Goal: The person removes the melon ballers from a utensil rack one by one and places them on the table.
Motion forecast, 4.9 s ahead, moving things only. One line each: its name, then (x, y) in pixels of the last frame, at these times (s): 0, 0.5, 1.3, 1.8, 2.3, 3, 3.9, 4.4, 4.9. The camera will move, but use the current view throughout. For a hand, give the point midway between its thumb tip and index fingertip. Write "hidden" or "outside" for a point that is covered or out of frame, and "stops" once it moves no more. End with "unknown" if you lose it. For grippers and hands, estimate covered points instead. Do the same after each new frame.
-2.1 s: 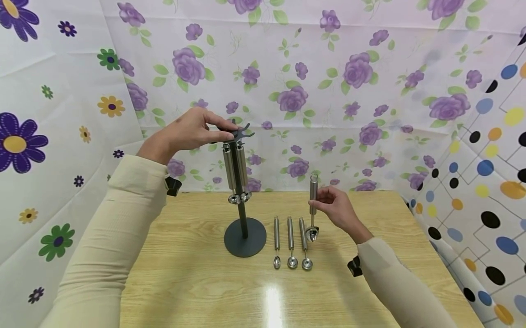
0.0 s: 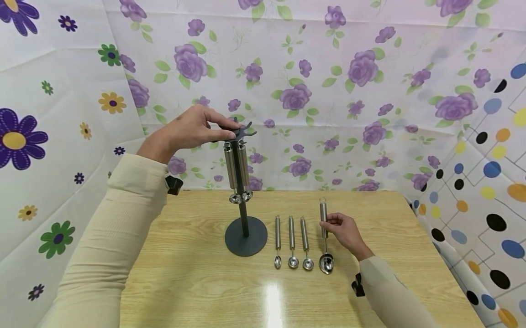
large steel scoop: (325, 236) (322, 242) (320, 248) (322, 250) (327, 255) stops
right hand: (318, 220) (316, 225) (313, 233) (314, 228) (308, 208) (292, 185) (268, 171) (253, 166) (245, 168)

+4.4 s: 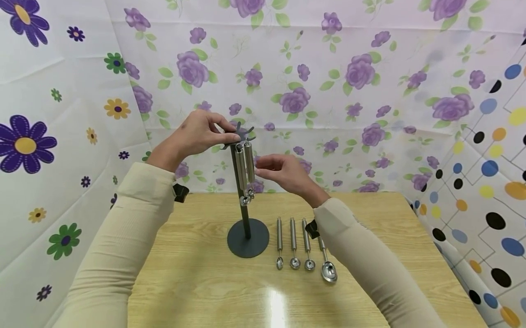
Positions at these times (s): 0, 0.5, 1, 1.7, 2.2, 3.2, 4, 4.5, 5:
small steel melon baller: (250, 168) (248, 167) (254, 166) (265, 166) (275, 171) (301, 183) (321, 195) (330, 204) (338, 213)
right hand: (253, 168) (246, 170) (250, 169) (262, 168) (272, 175) (297, 186) (316, 197) (324, 205) (331, 213)

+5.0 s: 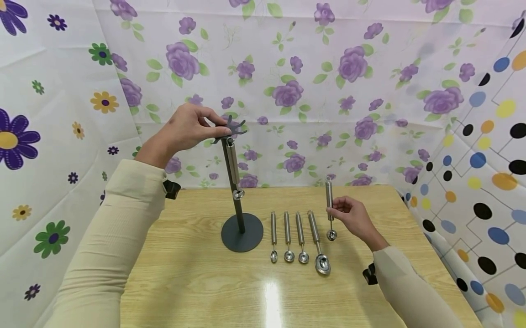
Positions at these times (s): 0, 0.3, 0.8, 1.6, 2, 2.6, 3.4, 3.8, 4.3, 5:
small steel melon baller: (330, 207) (333, 210) (334, 217) (336, 226) (335, 230) (333, 233) stops
right hand: (324, 206) (327, 210) (329, 215) (330, 223) (329, 225) (326, 228) (325, 231) (323, 231) (324, 231) (317, 210)

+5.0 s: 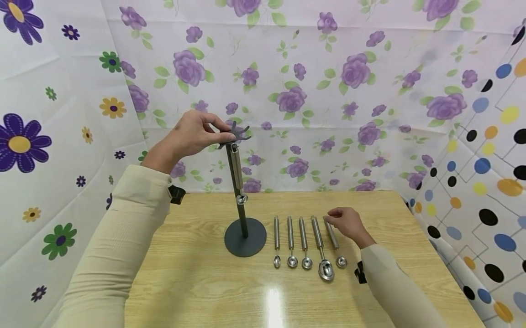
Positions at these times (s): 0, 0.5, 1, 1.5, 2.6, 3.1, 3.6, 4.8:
small steel melon baller: (238, 172) (238, 172) (238, 172) (238, 172) (238, 172) (237, 172) (239, 172) (278, 191)
right hand: (321, 215) (309, 203) (291, 191) (274, 183) (242, 176) (233, 180) (235, 181) (273, 196)

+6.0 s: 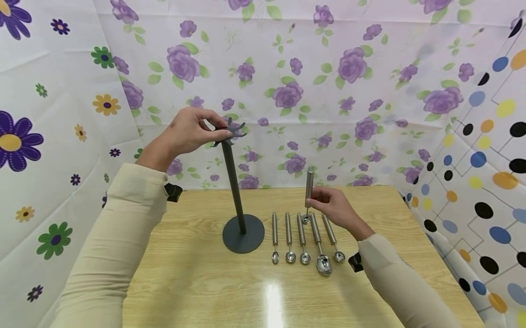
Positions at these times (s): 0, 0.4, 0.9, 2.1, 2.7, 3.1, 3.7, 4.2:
small steel melon baller: (308, 195) (320, 198) (334, 205) (352, 225) (355, 231) (353, 232) (348, 235) (346, 236)
right hand: (301, 200) (312, 203) (327, 208) (344, 224) (347, 229) (345, 228) (342, 231) (341, 231)

